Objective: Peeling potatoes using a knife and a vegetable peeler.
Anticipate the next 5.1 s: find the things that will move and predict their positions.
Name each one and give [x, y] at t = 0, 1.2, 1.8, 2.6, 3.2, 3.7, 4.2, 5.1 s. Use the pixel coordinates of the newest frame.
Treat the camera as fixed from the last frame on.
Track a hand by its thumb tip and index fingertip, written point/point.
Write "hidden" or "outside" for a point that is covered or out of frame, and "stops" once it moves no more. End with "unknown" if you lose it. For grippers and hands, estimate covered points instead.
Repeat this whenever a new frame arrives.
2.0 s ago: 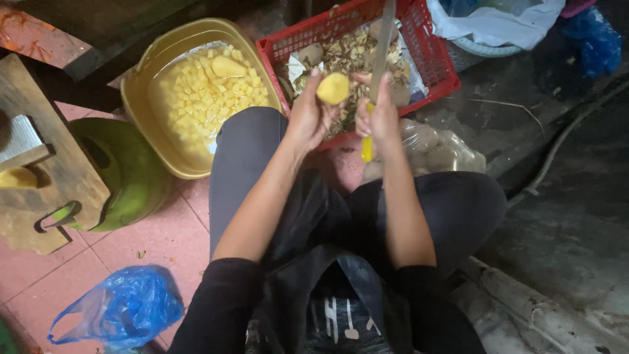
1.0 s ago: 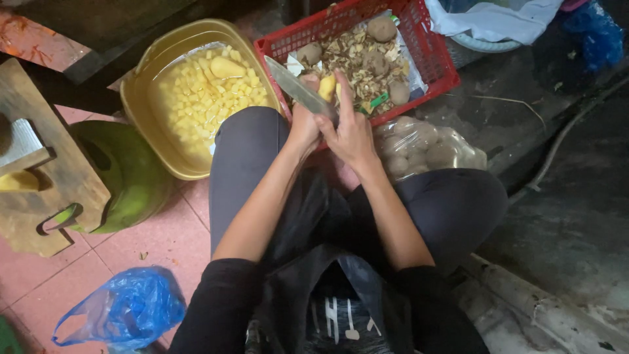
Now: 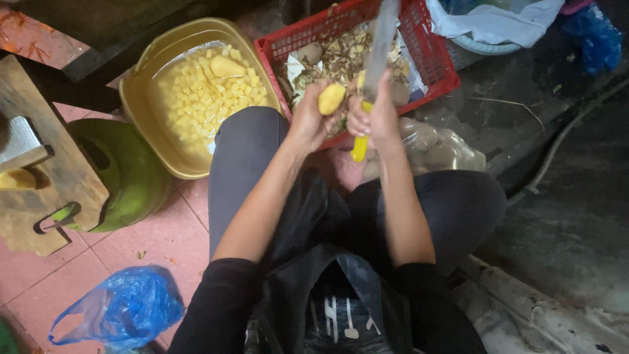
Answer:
peeled yellow potato piece: [331, 98] [332, 98] [322, 89] [317, 94] [314, 85] [324, 92] [304, 92] [22, 171]
yellow-handled knife: [372, 87] [331, 64] [316, 99] [355, 81] [312, 99] [321, 83] [367, 84] [393, 103]
left hand: [322, 82]/[336, 89] [317, 85]/[330, 88] [309, 83]/[318, 80] [309, 74]/[325, 90] [300, 75]/[311, 76] [305, 77]/[319, 84] [288, 67]/[309, 87] [16, 179]/[9, 181]
right hand: [389, 72]/[355, 95] [346, 86]/[342, 80] [319, 110]/[336, 79] [361, 89]/[343, 97] [318, 108]/[334, 75] [326, 97]/[333, 81] [378, 81]/[367, 115] [394, 93]/[416, 61]

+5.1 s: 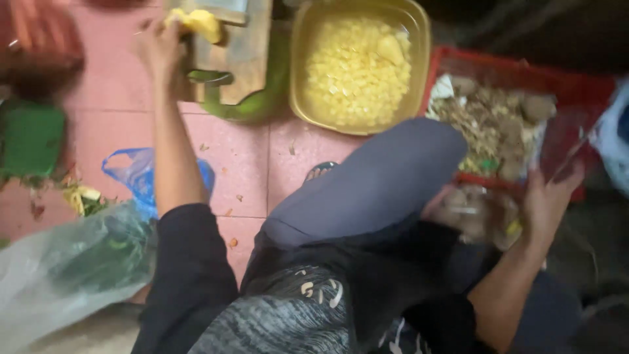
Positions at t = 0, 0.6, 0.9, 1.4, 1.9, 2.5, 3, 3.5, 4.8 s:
peeled yellow potato piece: [177, 20] hidden hidden hidden hidden hidden hidden outside hidden
yellow-handled knife: [544, 187] [565, 241] [487, 189] [433, 145] stops
green vegetable peeler: [488, 164] [488, 164] [488, 164] [488, 164] [488, 164] [544, 134] [530, 113] [516, 115] outside
left hand: [171, 23]/[163, 21] [446, 37]/[463, 3] [513, 120]/[527, 105] [494, 116]/[514, 101] [491, 96]/[512, 77] [484, 101]/[506, 82] [495, 135]/[518, 111] [524, 112]/[544, 91] [482, 130]/[490, 139]
right hand: [531, 176]/[574, 163] [531, 218]/[556, 216] [475, 179]/[489, 169] [473, 173]/[470, 170] [464, 186]/[472, 183] [513, 144]/[525, 146] [478, 118]/[505, 124] [488, 117]/[482, 115] [550, 173]/[566, 168]

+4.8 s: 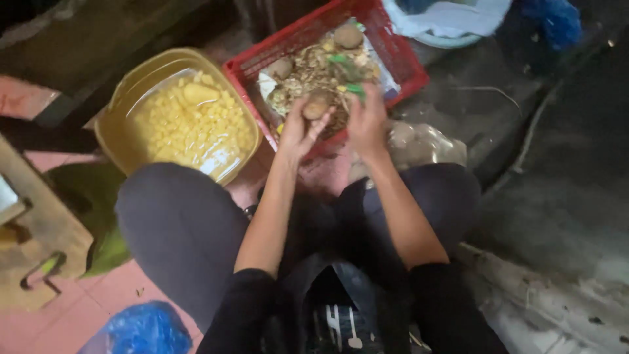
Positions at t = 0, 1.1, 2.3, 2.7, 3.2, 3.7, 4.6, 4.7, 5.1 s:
green vegetable peeler: [352, 87] [324, 99] [321, 99] [331, 87] [330, 89] [330, 89] [337, 90] [326, 95] [341, 85]
whole oval potato: [316, 106] [297, 86] [286, 84] [315, 103] [303, 98] [306, 97] [299, 97] stops
left hand: [305, 96]/[319, 95] [278, 76]/[296, 82] [272, 74]/[292, 72] [302, 85]/[319, 95] [289, 80]/[307, 88] [288, 80]/[296, 87] [284, 80]/[295, 85] [283, 81]/[298, 87] [288, 76]/[304, 85]
right hand: [356, 96]/[363, 83] [325, 106]/[332, 93] [321, 104]/[327, 95] [333, 91]/[335, 84] [328, 93]/[333, 85] [327, 92]/[333, 85] [333, 95]/[340, 87] [324, 100]/[331, 90] [337, 88]/[344, 82]

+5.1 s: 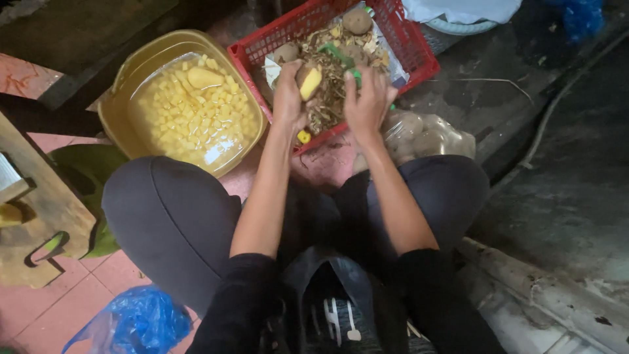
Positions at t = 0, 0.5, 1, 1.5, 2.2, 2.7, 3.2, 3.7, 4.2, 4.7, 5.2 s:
green vegetable peeler: [353, 71] [344, 81] [357, 73] [323, 93] [348, 72] [347, 70] [352, 72] [340, 75] [320, 90] [342, 79] [347, 74]
left hand: [298, 60]/[314, 70] [294, 64]/[302, 66] [291, 60]/[306, 60] [284, 68]/[300, 74] [286, 57]/[305, 66] [291, 62]/[302, 65] [299, 69]/[309, 70] [286, 68]/[301, 64] [278, 69]/[299, 77] [288, 63]/[306, 65] [291, 64]/[310, 65]
right hand: [349, 74]/[356, 67] [340, 84]/[346, 78] [351, 78]/[358, 71] [322, 95]/[329, 85] [343, 75]/[350, 69] [342, 73]/[350, 69] [349, 75]/[356, 74] [339, 78]/[344, 79] [319, 93]/[326, 84] [340, 83]/[346, 75] [345, 79]/[353, 72]

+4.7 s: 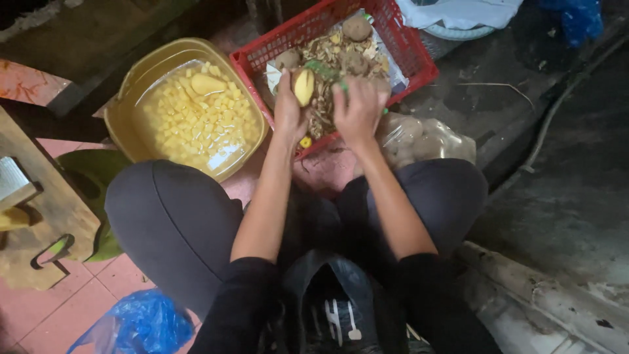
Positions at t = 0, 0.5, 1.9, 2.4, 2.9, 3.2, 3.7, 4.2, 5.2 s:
green vegetable peeler: [339, 83] [344, 78] [361, 72] [328, 89] [325, 91] [333, 85] [349, 76] [320, 94] [317, 99]
left hand: [286, 68]/[304, 70] [289, 69]/[308, 70] [286, 71]/[298, 70] [284, 76]/[299, 78] [279, 75]/[305, 85] [284, 76]/[301, 75] [283, 76]/[296, 70] [287, 84]/[302, 82] [269, 72]/[290, 77]
right hand: [337, 87]/[343, 79] [341, 83]/[349, 76] [358, 76]/[364, 70] [328, 91]/[335, 86] [322, 93]/[329, 86] [332, 88]/[338, 89] [349, 80]/[353, 79] [319, 98]/[325, 87] [316, 103]/[323, 94]

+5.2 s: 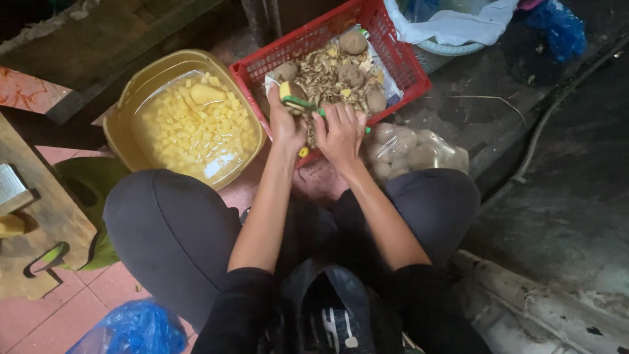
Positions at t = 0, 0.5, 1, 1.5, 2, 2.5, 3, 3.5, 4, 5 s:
green vegetable peeler: [316, 110] [350, 90] [319, 107] [318, 104] [344, 102] [339, 112] [335, 111] [340, 103] [321, 105] [345, 87]
whole oval potato: [292, 95] [320, 104] [296, 108] [294, 107] [304, 98] [300, 95] [295, 86] [297, 86] [297, 93] [306, 99]
left hand: [270, 83]/[290, 88] [307, 90]/[318, 94] [305, 94]/[308, 99] [283, 103]/[287, 94] [322, 94]/[294, 83] [311, 87]/[299, 82] [267, 81]/[297, 71] [267, 78]/[301, 68] [270, 80]/[297, 77] [282, 83]/[297, 82]
right hand: [315, 113]/[323, 105] [346, 92]/[352, 92] [318, 111]/[325, 104] [318, 109]/[325, 103] [327, 102]/[329, 104] [319, 108]/[323, 100] [312, 114]/[322, 96] [329, 101]/[334, 104] [322, 112]/[324, 101] [346, 91]/[350, 86]

